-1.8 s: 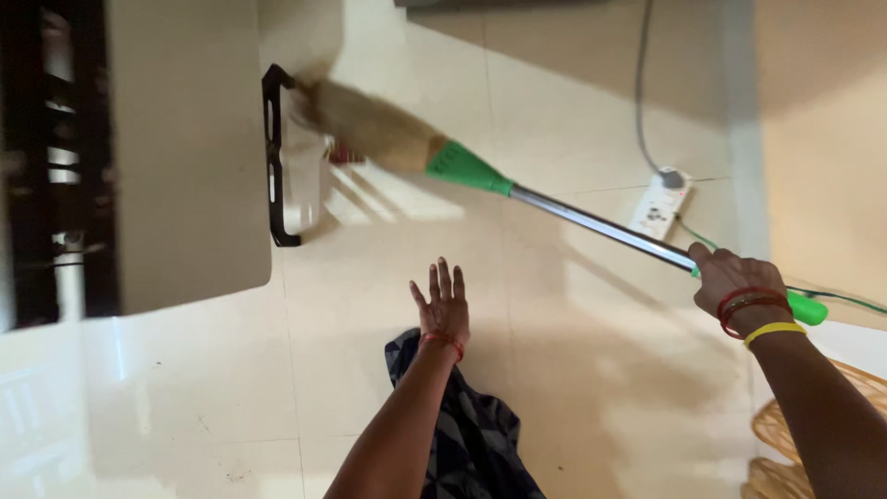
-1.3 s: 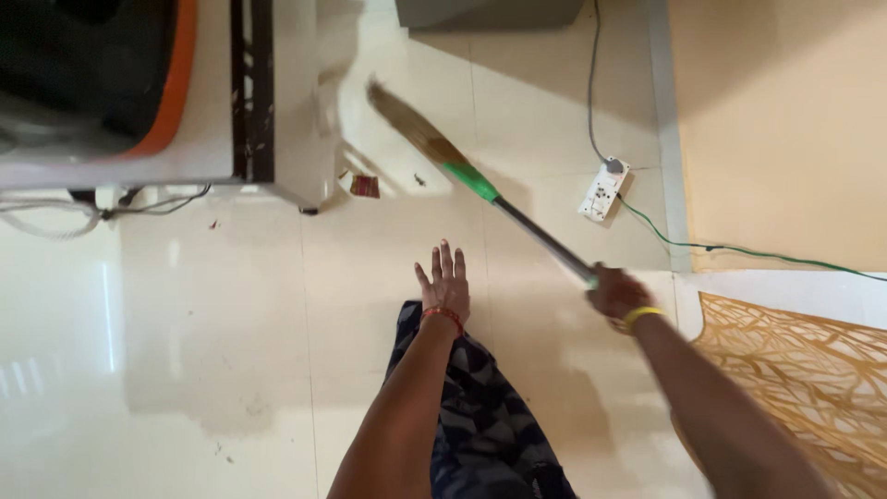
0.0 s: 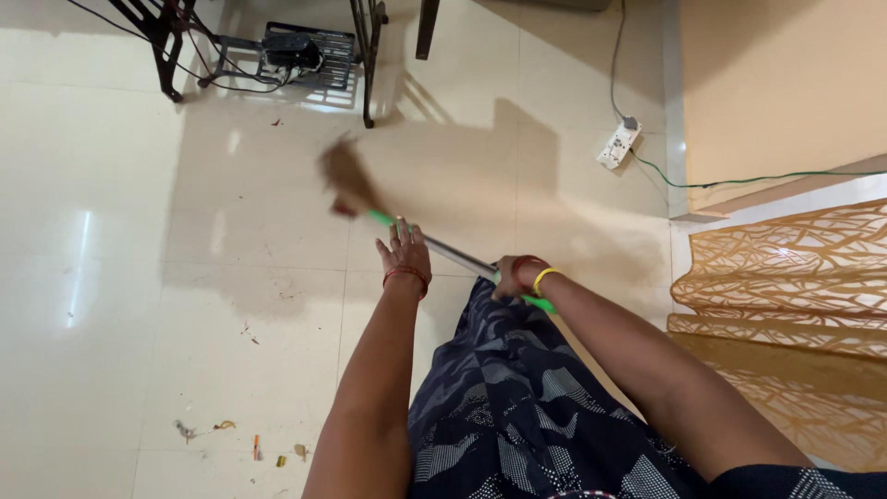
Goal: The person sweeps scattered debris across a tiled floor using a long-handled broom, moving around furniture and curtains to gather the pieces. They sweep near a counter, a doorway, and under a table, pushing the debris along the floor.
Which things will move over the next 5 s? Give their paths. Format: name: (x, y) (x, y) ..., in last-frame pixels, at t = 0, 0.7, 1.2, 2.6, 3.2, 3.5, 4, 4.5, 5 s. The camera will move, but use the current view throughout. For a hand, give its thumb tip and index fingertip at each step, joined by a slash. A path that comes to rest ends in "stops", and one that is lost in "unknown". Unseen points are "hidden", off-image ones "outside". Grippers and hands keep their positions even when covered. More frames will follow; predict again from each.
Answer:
grass broom with green and steel handle: (416, 236) (484, 191) (401, 270) (585, 156) (680, 15) (667, 15) (652, 59) (665, 69) (664, 66)
red striped wrapper scrap: (344, 208) (240, 315) stops
left hand: (416, 261)/(412, 222) (396, 253)/(394, 205) (394, 239)/(397, 207) (512, 138)/(521, 107) (530, 105)/(536, 76) (505, 101)/(511, 72) (604, 55)/(613, 24) (593, 56)/(602, 25) (563, 64)/(567, 33)
right hand: (504, 297)/(512, 287) (574, 264)/(576, 249) (518, 319)/(512, 302) (607, 241)/(616, 245) (672, 121)/(680, 128) (688, 80)/(690, 81) (726, 131)/(711, 119) (708, 142)/(705, 141) (698, 141)/(698, 132)

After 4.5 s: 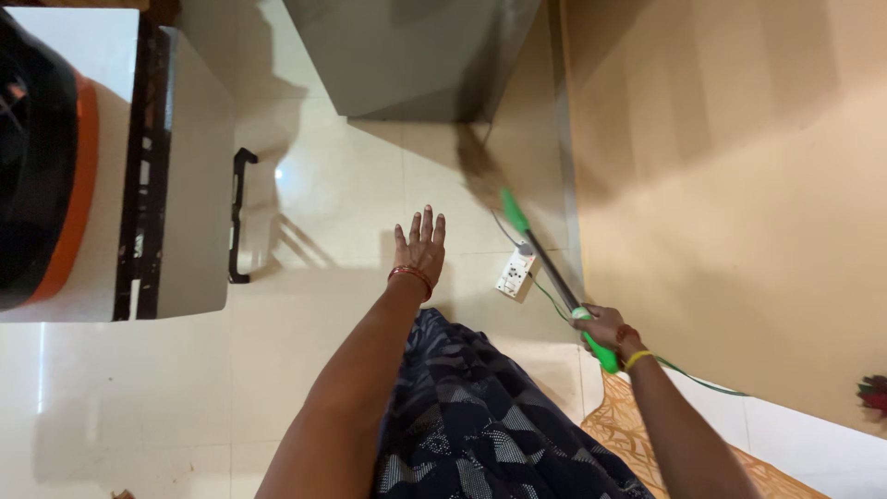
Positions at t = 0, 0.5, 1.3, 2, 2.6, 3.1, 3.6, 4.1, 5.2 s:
grass broom with green and steel handle: (527, 231) (530, 219) (544, 165) (522, 239) (479, 224) (461, 203) (376, 243) (424, 232) (460, 322)
left hand: (430, 250)/(437, 214) (399, 260)/(401, 224) (418, 265)/(421, 229) (434, 251)/(443, 214) (413, 254)/(416, 218) (379, 269)/(378, 231) (366, 275)/(360, 238) (352, 320)/(343, 282) (354, 407)/(337, 374)
right hand: (571, 322)/(575, 310) (568, 308)/(572, 291) (562, 258)/(571, 249) (625, 341)/(608, 315) (541, 315)/(540, 298) (521, 290)/(525, 280) (503, 281)/(493, 256) (481, 305)/(484, 289) (531, 385)/(538, 364)

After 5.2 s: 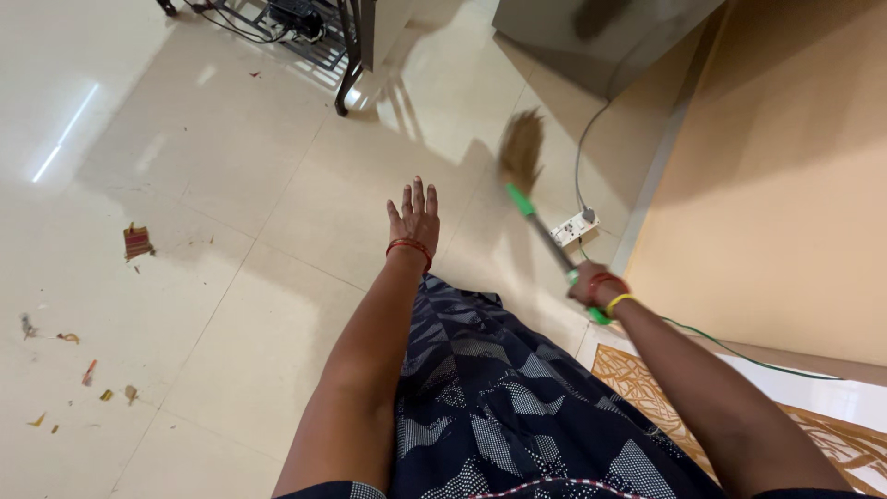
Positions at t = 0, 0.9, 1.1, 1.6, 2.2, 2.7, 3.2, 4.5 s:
grass broom with green and steel handle: (532, 216) (514, 169) (504, 144) (475, 102) (430, 160) (500, 281) (409, 188) (542, 127)
left hand: (426, 219)/(428, 184) (417, 195)/(418, 163) (442, 172)/(441, 137) (419, 158)/(419, 122) (358, 203)/(366, 168) (408, 235)/(421, 204) (400, 226)/(413, 196) (465, 130)/(474, 102)
right hand: (568, 295)/(581, 284) (544, 247)/(551, 248) (510, 223)/(517, 227) (517, 188)/(522, 181) (486, 255)/(490, 232) (529, 366)/(543, 363) (476, 302)/(483, 284) (623, 241)/(613, 226)

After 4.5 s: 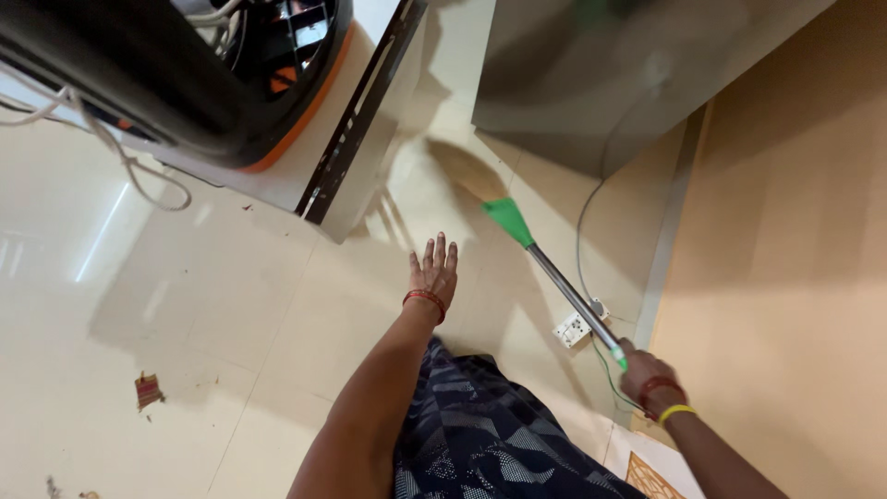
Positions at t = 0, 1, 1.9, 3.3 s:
grass broom with green and steel handle: (531, 245) (440, 135) (454, 27) (428, 74)
left hand: (445, 275)/(452, 243) (418, 112)/(424, 70) (428, 61)/(403, 17) (427, 54)/(404, 9)
right hand: (634, 374)/(622, 351) (519, 217)/(514, 201) (441, 123)/(449, 117) (436, 167)/(444, 157)

